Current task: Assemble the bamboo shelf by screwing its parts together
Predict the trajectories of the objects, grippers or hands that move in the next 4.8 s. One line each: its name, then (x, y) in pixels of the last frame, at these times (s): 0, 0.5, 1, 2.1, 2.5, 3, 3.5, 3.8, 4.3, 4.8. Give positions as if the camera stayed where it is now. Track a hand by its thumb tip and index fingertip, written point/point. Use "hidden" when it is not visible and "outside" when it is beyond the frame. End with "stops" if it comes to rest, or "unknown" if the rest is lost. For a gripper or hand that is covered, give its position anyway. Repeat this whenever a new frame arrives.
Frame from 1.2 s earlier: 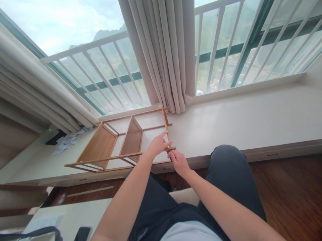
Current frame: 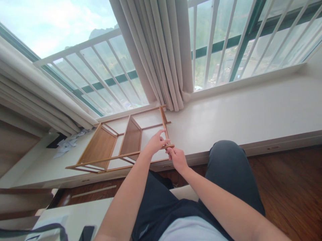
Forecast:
left hand: (169, 141)/(166, 131) (169, 140)/(171, 139) (166, 144)/(172, 141) (167, 149)/(172, 142) stops
right hand: (169, 147)/(166, 155) (169, 147)/(167, 157) (168, 148)/(168, 157) (175, 155)/(172, 157) (179, 157)/(176, 154) (178, 159)/(176, 159) (172, 159)/(172, 159) (173, 159)/(170, 159) (170, 162)/(170, 162) (170, 162)/(170, 163)

